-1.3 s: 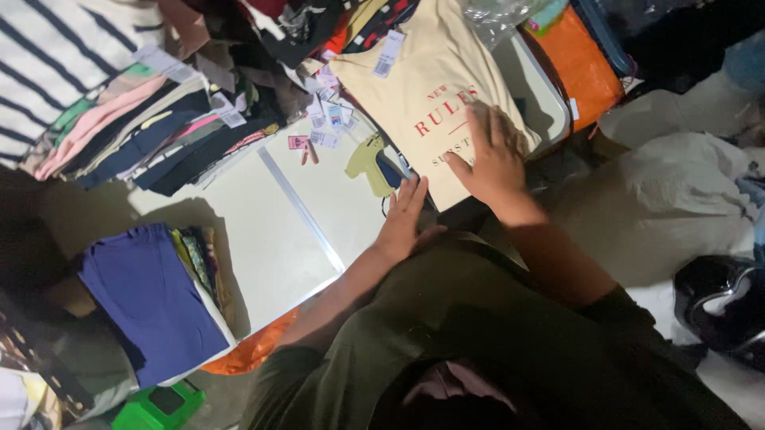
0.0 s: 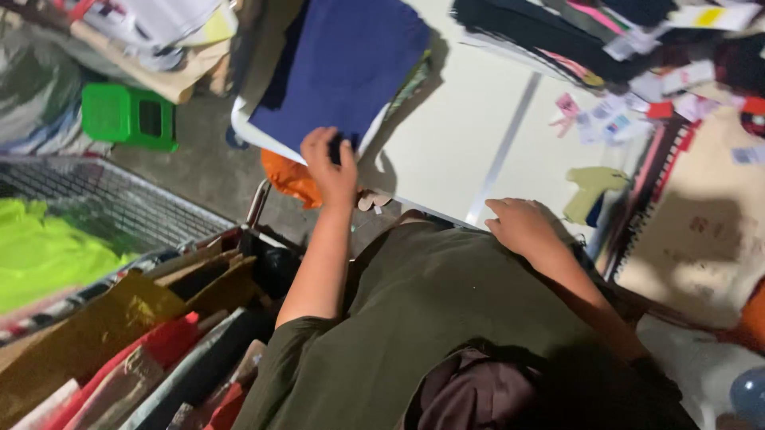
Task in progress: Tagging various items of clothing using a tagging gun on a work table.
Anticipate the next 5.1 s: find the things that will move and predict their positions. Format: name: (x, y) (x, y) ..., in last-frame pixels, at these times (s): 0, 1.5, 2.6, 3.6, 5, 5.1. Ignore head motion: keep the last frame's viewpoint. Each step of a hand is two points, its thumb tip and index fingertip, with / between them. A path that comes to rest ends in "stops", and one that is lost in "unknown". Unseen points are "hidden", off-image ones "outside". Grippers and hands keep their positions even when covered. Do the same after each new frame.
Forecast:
navy blue folded shirt: (341, 72) (380, 109) (499, 164) (479, 162) stops
pale green tagging gun: (592, 190) (592, 190) (592, 190) hidden (584, 164) (583, 163)
white barcode tag: hidden hidden hidden (569, 104) (457, 148) (453, 152)
left hand: (347, 144)/(340, 132) (294, 124)/(335, 118) (420, 182)/(415, 171) (434, 180)/(429, 170) (458, 151)/(454, 144) (453, 153)/(451, 148)
right hand: (489, 221)/(490, 202) (413, 151)/(413, 124) (575, 176)/(590, 167) (564, 116)/(580, 105) (549, 181)/(602, 163) (553, 178)/(605, 159)

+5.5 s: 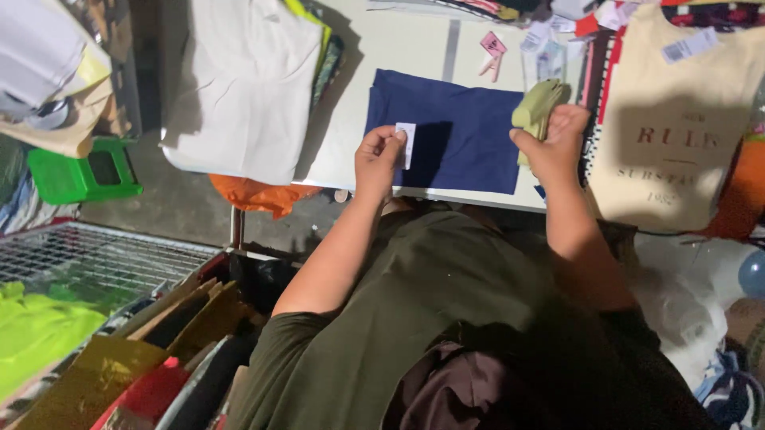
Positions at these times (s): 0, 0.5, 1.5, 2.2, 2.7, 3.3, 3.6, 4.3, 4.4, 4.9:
navy blue folded shirt: (447, 134) (447, 134) (447, 134) (447, 134) (447, 134) (464, 148) (448, 150) (417, 143) stops
pale green tagging gun: (537, 110) (437, 174) (412, 192) (441, 184) (484, 197) (486, 202) (478, 186) (444, 150) stops
white barcode tag: (405, 145) (352, 162) (314, 178) (379, 167) (433, 173) (441, 175) (429, 162) (375, 147) (375, 150) (376, 157)
left hand: (400, 137)/(400, 132) (346, 153)/(342, 148) (315, 177)/(312, 172) (370, 177)/(362, 168) (403, 107)/(395, 100) (387, 84)/(395, 95) (392, 104)/(387, 118) (373, 129)/(367, 123) (375, 135)/(365, 128) (378, 147)/(374, 136)
right hand: (516, 130)/(555, 108) (408, 210)/(385, 164) (353, 220)/(345, 202) (395, 204)/(389, 182) (445, 209)/(443, 192) (453, 211)/(449, 197) (442, 199)/(439, 180) (406, 166)/(398, 147) (403, 164)/(393, 146) (402, 167)/(390, 155)

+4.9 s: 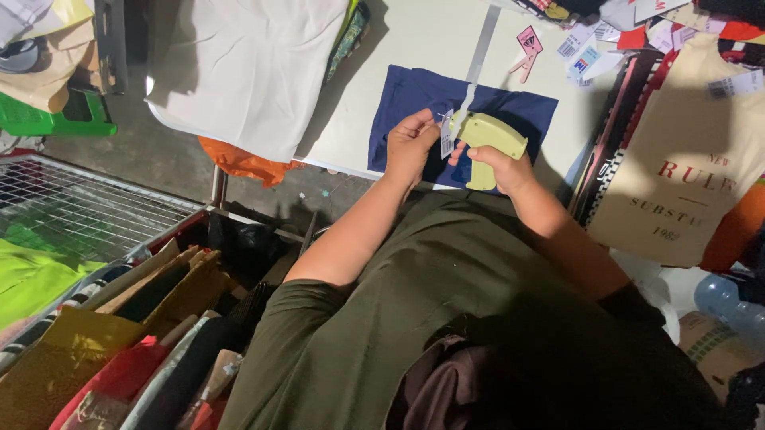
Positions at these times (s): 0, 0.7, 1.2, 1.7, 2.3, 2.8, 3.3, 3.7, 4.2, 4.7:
pale green tagging gun: (491, 142) (492, 143) (488, 147) (488, 146) (487, 146) (487, 149) (486, 148) (468, 155) (560, 104) (588, 102)
white barcode tag: (447, 137) (452, 138) (447, 147) (450, 149) (453, 143) (453, 147) (452, 151) (431, 110) (472, 36) (472, 36)
left hand: (437, 126)/(434, 114) (429, 123)/(436, 117) (437, 125)/(437, 124) (440, 131)/(441, 130) (439, 129)/(441, 128) (442, 131)/(444, 131) (438, 124)/(442, 128) (399, 101)/(404, 102) (372, 65)/(373, 67) (402, 102)/(394, 106)
right hand: (475, 152)/(462, 138) (477, 152)/(464, 139) (472, 158)/(459, 143) (476, 156)/(458, 147) (478, 157)/(456, 156) (478, 159)/(461, 161) (473, 160)/(459, 154) (455, 169)/(458, 159) (540, 129)/(577, 109) (548, 142)/(574, 124)

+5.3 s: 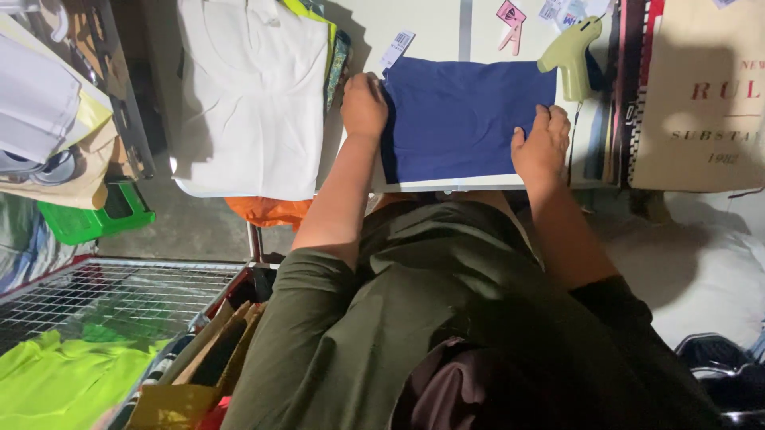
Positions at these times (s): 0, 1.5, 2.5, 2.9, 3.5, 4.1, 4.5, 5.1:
navy blue folded shirt: (466, 121) (456, 122) (695, 114) (682, 99) (665, 97) stops
white barcode tag: (397, 49) (404, 49) hidden hidden hidden hidden outside outside
left hand: (375, 83)/(372, 81) (391, 132)/(378, 114) outside outside (725, 139)/(761, 81) (682, 134)/(698, 76) (567, 186)/(602, 159) (464, 160)/(459, 142)
right hand: (516, 130)/(540, 105) (515, 137)/(523, 130) (678, 219)/(721, 191) (694, 180)/(701, 168) (709, 172)/outside (724, 114)/outside (653, 120)/(704, 75) (553, 145)/(542, 126)

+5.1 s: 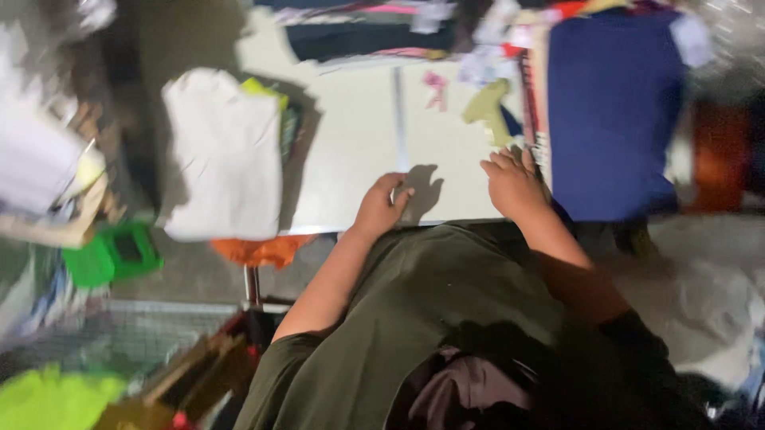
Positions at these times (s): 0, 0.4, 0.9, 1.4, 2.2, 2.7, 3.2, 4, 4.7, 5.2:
pale green tagging gun: (489, 107) (489, 107) (489, 107) (489, 107) (489, 107) (489, 107) (489, 107) (489, 107) (506, 111) (508, 157)
white folded shirt: (222, 155) (222, 155) (195, 193) (189, 203) (209, 201) (278, 204) (363, 176) (382, 158) stops
left hand: (410, 193)/(406, 178) (270, 214)/(261, 207) (205, 247)/(176, 254) (190, 255)/(187, 250) (233, 249)/(251, 241) (235, 214)/(251, 199) (314, 212)/(311, 212) (345, 218)/(337, 217) (391, 173)/(385, 163) (460, 74)/(454, 58)
right hand: (494, 178)/(484, 162) (416, 207)/(407, 192) (347, 237)/(341, 220) (282, 274)/(283, 261) (236, 233)/(237, 212) (285, 218)/(276, 186) (406, 175)/(414, 144) (463, 160)/(469, 141) (485, 132)/(503, 105) (494, 163)/(488, 150)

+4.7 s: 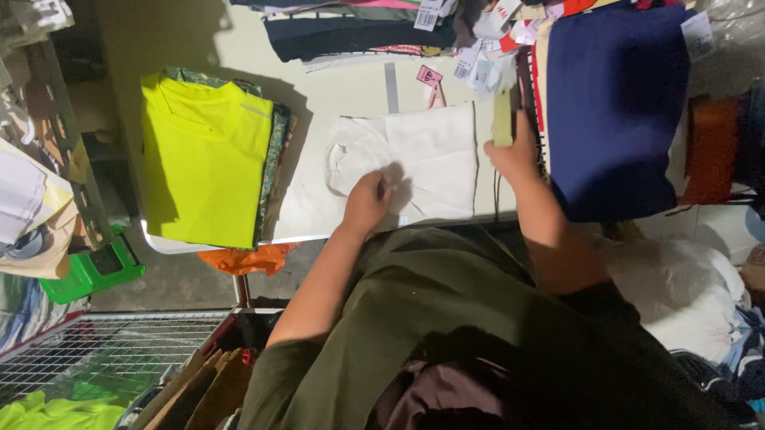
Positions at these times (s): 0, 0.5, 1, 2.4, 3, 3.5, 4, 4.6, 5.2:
pale green tagging gun: (503, 117) (507, 165) (510, 163) (476, 188) (453, 211) (426, 205) (406, 188) (384, 174) (370, 174)
white folded shirt: (404, 165) (404, 165) (404, 165) (404, 165) (404, 165) (404, 165) (368, 168) (388, 160) (390, 162)
white barcode tag: (466, 62) hidden hidden (418, 173) (387, 202) (360, 223) (343, 202) (322, 188) (310, 193)
left hand: (394, 188)/(386, 177) (455, 79)/(449, 63) (460, 66)/(450, 66) (414, 169)/(411, 164) (387, 198)/(385, 198) (364, 211)/(361, 208) (304, 177)/(288, 170) (297, 168)/(295, 164) (306, 169)/(310, 164)
right hand: (488, 141)/(504, 114) (499, 174)/(492, 161) (503, 171)/(494, 157) (451, 207)/(439, 192) (419, 236)/(414, 222) (399, 231)/(392, 218) (376, 214)/(369, 209) (353, 195)/(348, 191) (339, 194)/(333, 192)

